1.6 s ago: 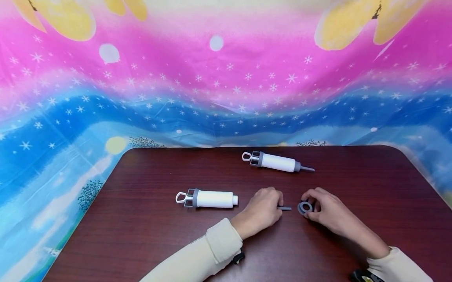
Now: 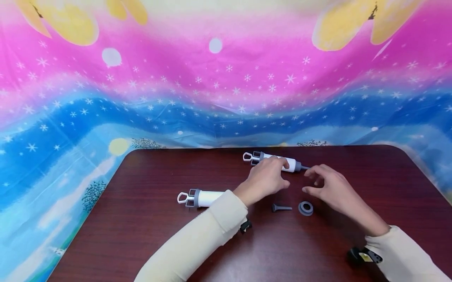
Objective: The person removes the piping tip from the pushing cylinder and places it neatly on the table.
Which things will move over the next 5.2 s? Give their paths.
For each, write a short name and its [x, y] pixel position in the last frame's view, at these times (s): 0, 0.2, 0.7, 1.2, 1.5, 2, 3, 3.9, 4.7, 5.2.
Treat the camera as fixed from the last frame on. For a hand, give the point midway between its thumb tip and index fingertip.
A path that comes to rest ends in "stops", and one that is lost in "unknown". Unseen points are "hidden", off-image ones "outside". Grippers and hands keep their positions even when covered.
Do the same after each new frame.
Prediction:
white piping cylinder with plunger handle: [274, 160] [274, 160] [274, 160] [277, 162] [277, 162] [277, 162] [267, 161] [249, 164] [242, 165] [242, 167]
gray coupler ring: [298, 166] [298, 166] [298, 166] [298, 165] [298, 165] [298, 165] [290, 162] [275, 164] [270, 164] [270, 166]
long gray piping tip: [305, 168] [305, 168] [305, 168] [307, 166] [307, 165] [305, 165] [300, 162] [285, 164] [280, 164] [280, 167]
left hand: [292, 176] [293, 171] [293, 163] [288, 159] [286, 161] [284, 163] [276, 162] [260, 166] [253, 167] [253, 169]
right hand: [306, 183] [306, 176] [305, 166] [301, 164] [299, 165] [298, 165] [290, 162] [275, 164] [270, 165] [270, 168]

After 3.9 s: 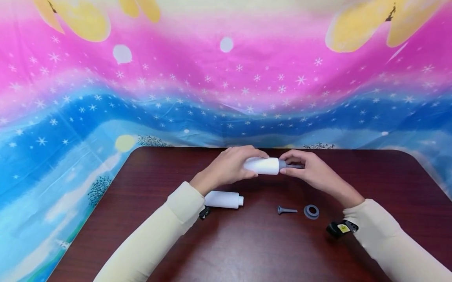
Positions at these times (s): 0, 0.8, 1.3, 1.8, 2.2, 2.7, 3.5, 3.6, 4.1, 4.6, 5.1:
white piping cylinder with plunger handle: [256, 165] [249, 166] [249, 168] [248, 171] stops
gray coupler ring: [282, 165] [277, 166] [277, 168] [277, 172] stops
long gray piping tip: [293, 166] [288, 166] [289, 169] [288, 172] stops
left hand: [267, 168] [260, 168] [260, 170] [259, 173] [258, 173] stops
right hand: [282, 166] [277, 166] [277, 169] stops

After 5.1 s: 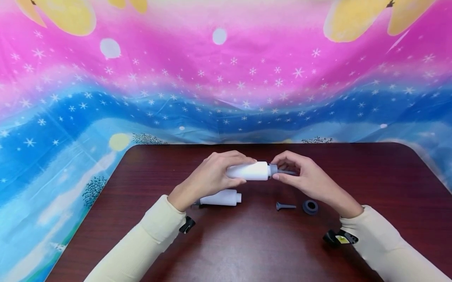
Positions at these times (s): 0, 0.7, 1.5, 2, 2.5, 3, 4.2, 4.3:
white piping cylinder with plunger handle: [242, 171] [234, 168] [221, 162] stops
left hand: [253, 173] [245, 168] [229, 163] stops

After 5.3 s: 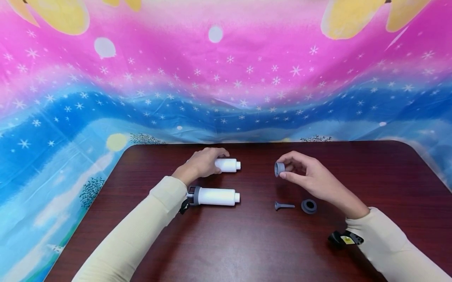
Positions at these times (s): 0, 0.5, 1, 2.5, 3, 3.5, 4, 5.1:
left hand: [227, 164] [233, 162] [243, 164] [276, 168] [281, 171] [280, 171] [280, 171] [278, 166]

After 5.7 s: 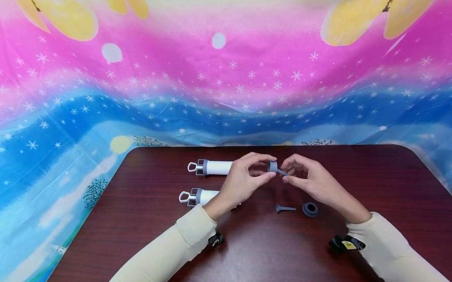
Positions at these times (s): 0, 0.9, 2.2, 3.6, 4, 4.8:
long gray piping tip: [281, 172] [281, 172] [282, 174] [281, 171] [281, 171] [272, 171]

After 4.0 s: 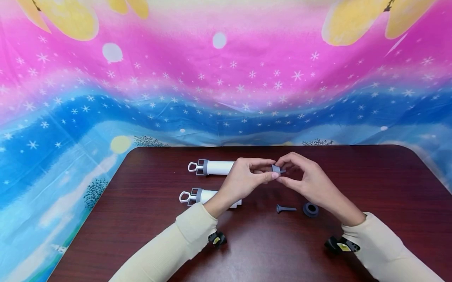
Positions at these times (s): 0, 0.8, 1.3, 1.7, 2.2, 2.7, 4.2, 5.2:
gray coupler ring: [276, 170] [279, 169] [281, 169] [285, 167] [292, 164] [298, 165] [303, 169] [302, 170]
long gray piping tip: [282, 171] [272, 171] [269, 171] [270, 167] [276, 166] [281, 168] [284, 170] [284, 171]
left hand: [280, 169] [275, 171] [271, 170] [272, 167] [278, 166] [284, 168] stops
right hand: [277, 173] [282, 171] [285, 170] [289, 167] [294, 164] [300, 164] [305, 168] [303, 169]

